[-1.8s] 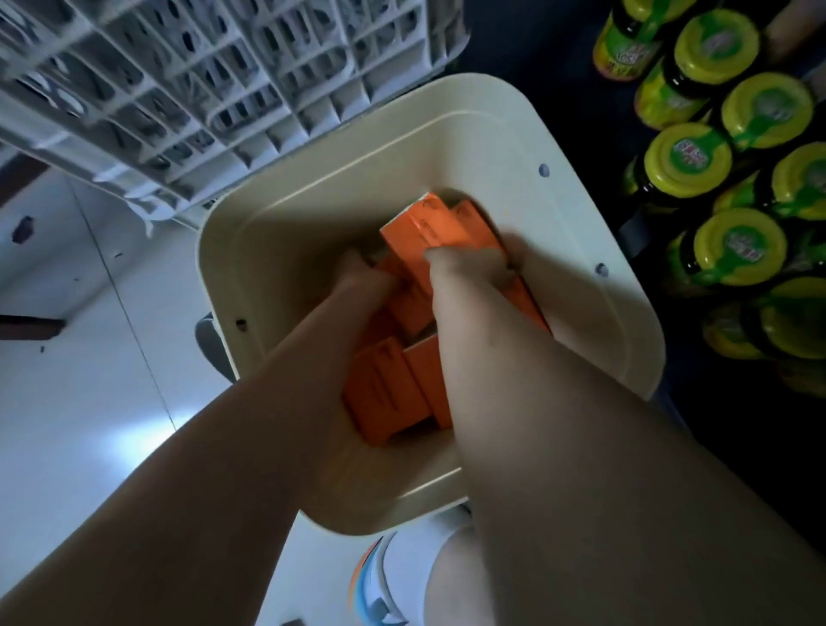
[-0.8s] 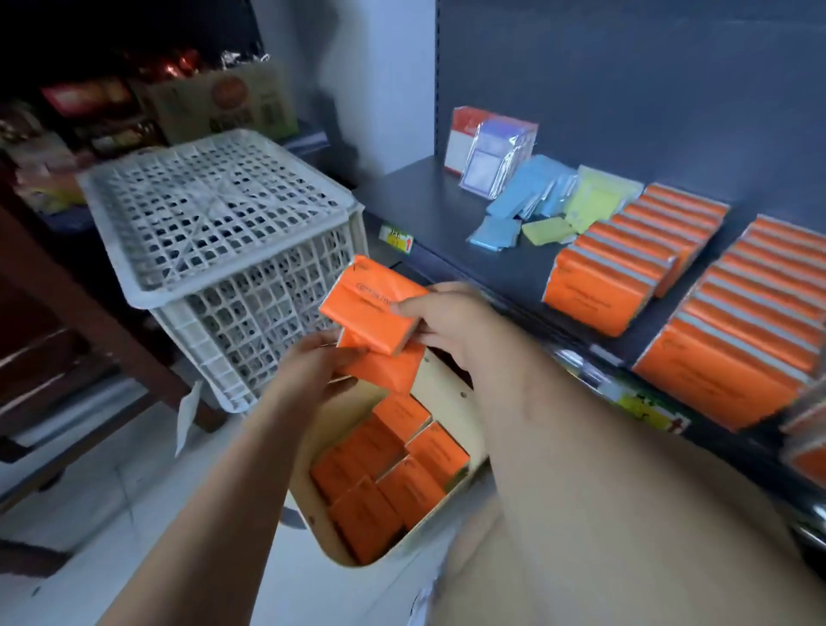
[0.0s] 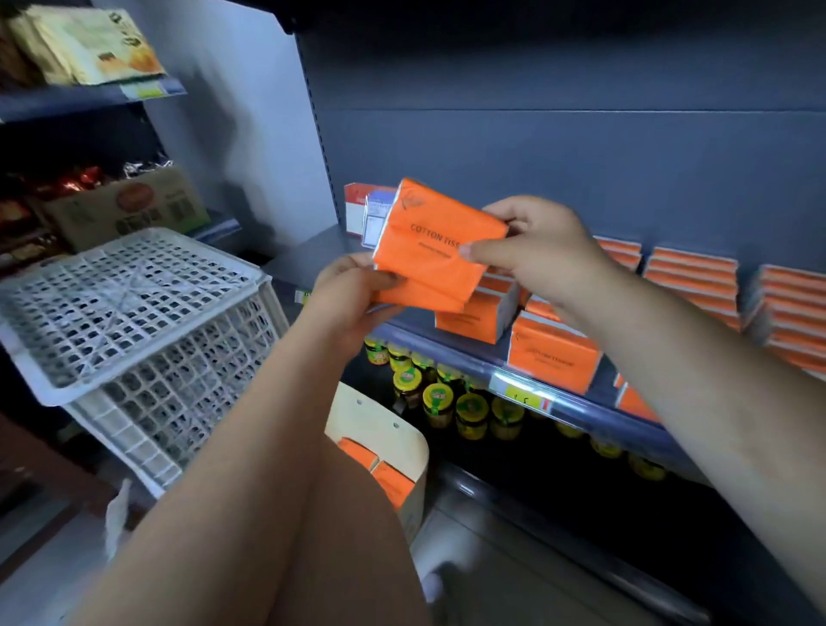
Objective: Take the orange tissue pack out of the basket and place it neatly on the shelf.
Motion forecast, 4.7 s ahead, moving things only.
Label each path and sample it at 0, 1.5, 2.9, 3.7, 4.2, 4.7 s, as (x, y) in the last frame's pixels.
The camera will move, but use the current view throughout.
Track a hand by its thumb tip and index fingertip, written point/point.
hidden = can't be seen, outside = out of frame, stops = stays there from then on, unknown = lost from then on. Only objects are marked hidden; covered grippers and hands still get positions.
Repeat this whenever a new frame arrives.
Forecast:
orange tissue pack: (438, 241) (578, 348) (559, 358) stops
orange tissue pack: (419, 293) (388, 244) (802, 242) outside outside outside
left hand: (397, 287)/(393, 268) (375, 257)/(358, 248) (752, 232)/(738, 226) outside outside outside
right hand: (461, 254)/(470, 227) (491, 322)/(493, 304) outside outside outside outside

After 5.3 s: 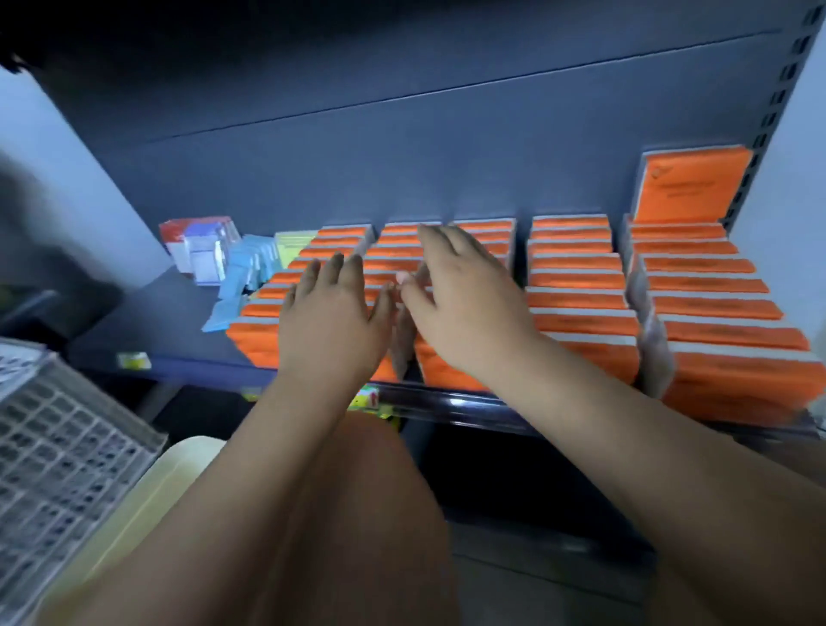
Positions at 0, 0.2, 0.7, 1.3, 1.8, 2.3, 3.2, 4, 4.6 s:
orange tissue pack: hidden hidden (208, 558) (271, 523) (226, 553) (141, 449) (478, 174) (575, 178) (571, 162)
orange tissue pack: hidden hidden hidden outside (183, 601) (130, 489) (404, 192) (474, 189) (485, 196)
left hand: (384, 287)/(353, 275) (220, 384)/(192, 375) (92, 545)/(80, 551) (219, 619)/(216, 621) (173, 584)/(165, 602) (112, 491)/(100, 486) (392, 186)/(383, 177) (454, 186)/(449, 178) (463, 191)/(463, 181)
right hand: (406, 275)/(422, 235) (244, 355)/(262, 321) (139, 510)/(162, 490) (244, 562)/(255, 566) (234, 549)/(243, 533) (166, 437)/(177, 419) (504, 190)/(498, 156) (593, 184)/(577, 158) (532, 194)/(529, 191)

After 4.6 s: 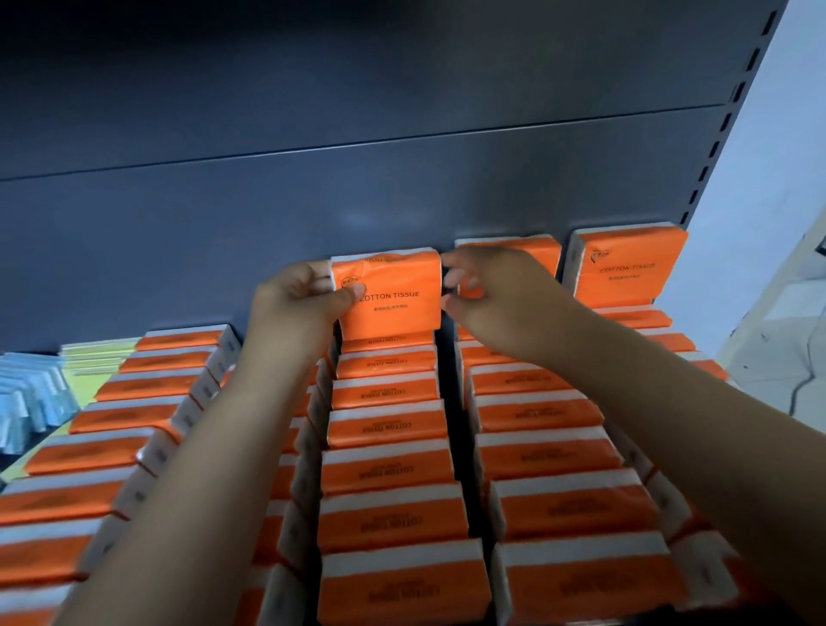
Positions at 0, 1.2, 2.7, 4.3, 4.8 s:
left hand: (356, 288)/(352, 272) (347, 259)/(346, 262) outside unknown
right hand: (455, 294)/(447, 286) (407, 297)/(424, 296) outside unknown

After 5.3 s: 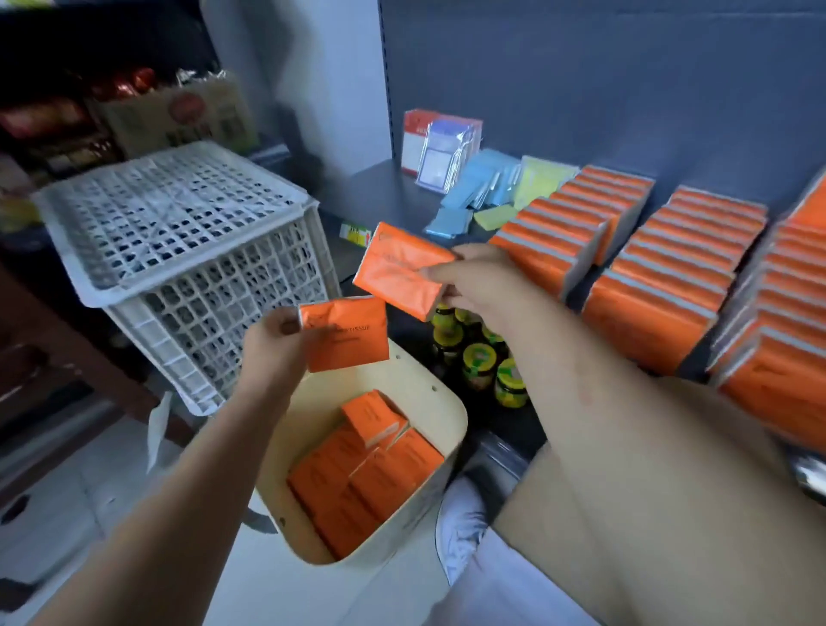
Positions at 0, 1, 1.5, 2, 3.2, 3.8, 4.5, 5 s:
orange tissue pack: (404, 270) outside (766, 128) (729, 167) (755, 157) stops
orange tissue pack: (345, 333) (731, 115) (652, 127) (640, 128) (660, 119) (634, 140) (641, 142) (630, 139)
left hand: (332, 330)/(321, 331) (686, 121)/(671, 108) (622, 129)/(606, 122) (617, 129)/(599, 119) (615, 95)/(613, 103) (594, 91)/(606, 135) (624, 92)/(626, 149) (580, 126)/(552, 137)
right hand: (422, 282)/(426, 271) outside (806, 133)/(823, 123) (778, 163)/(793, 165) (683, 176)/(681, 165) (645, 181)/(638, 165) (646, 186)/(638, 165) (621, 163)/(636, 159)

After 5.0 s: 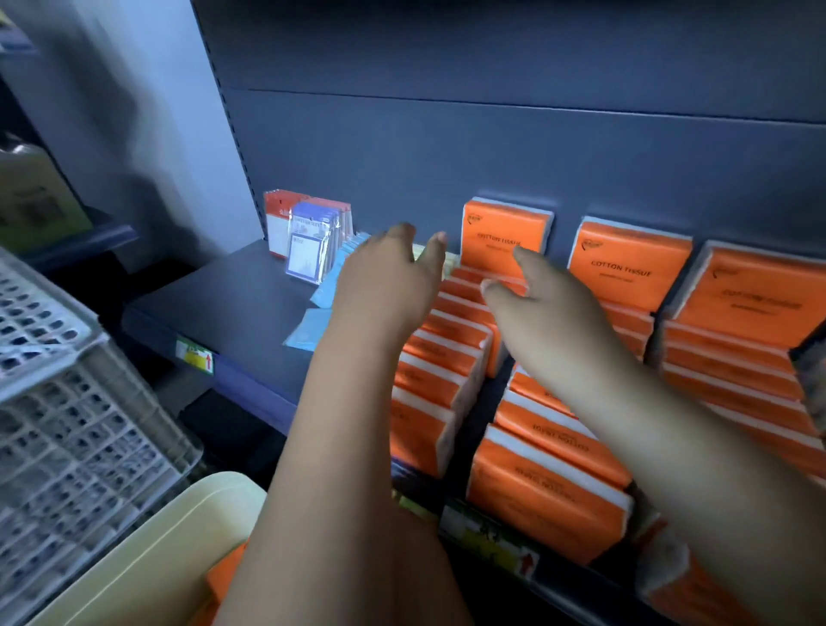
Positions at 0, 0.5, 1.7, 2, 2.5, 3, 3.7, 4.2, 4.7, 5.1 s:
orange tissue pack: hidden outside (226, 593) (230, 581) (220, 597) (134, 562) (633, 385) outside outside outside
orange tissue pack: hidden outside outside outside outside outside (437, 486) outside outside outside
left hand: (439, 231)/(414, 236) (72, 500)/(31, 451) outside outside outside outside (415, 496)/(393, 439) outside outside outside
right hand: (491, 281)/(510, 268) (69, 526)/(128, 376) (253, 600)/(275, 588) (228, 614)/(249, 601) (231, 600)/(254, 566) (171, 564)/(189, 539) (744, 445)/(710, 365) outside outside outside

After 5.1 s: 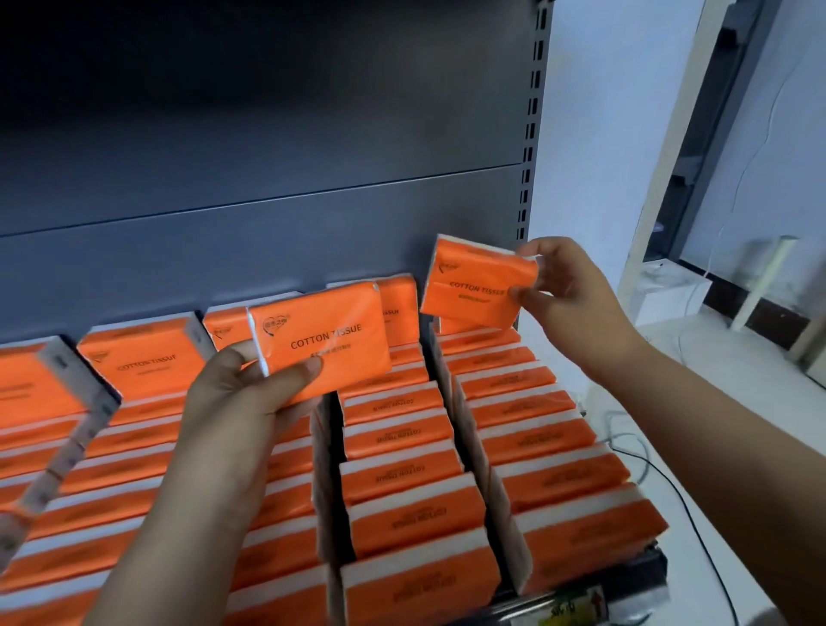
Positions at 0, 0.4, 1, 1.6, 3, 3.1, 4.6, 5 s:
orange tissue pack: (478, 281) (478, 313) (481, 309) (480, 313) (480, 313) (480, 313) hidden hidden
orange tissue pack: (321, 342) (331, 359) (338, 358) (364, 320) (356, 345) (356, 345) hidden hidden
left hand: (312, 366)/(304, 342) (323, 383)/(312, 354) (329, 384)/(317, 354) (347, 329)/(346, 317) (219, 417)/(213, 390) (143, 464)/(129, 425) unknown
right hand: (519, 291)/(520, 256) (518, 302)/(505, 272) (511, 296)/(521, 256) (417, 319)/(403, 303) (297, 406)/(299, 349) (225, 450)/(235, 377) unknown

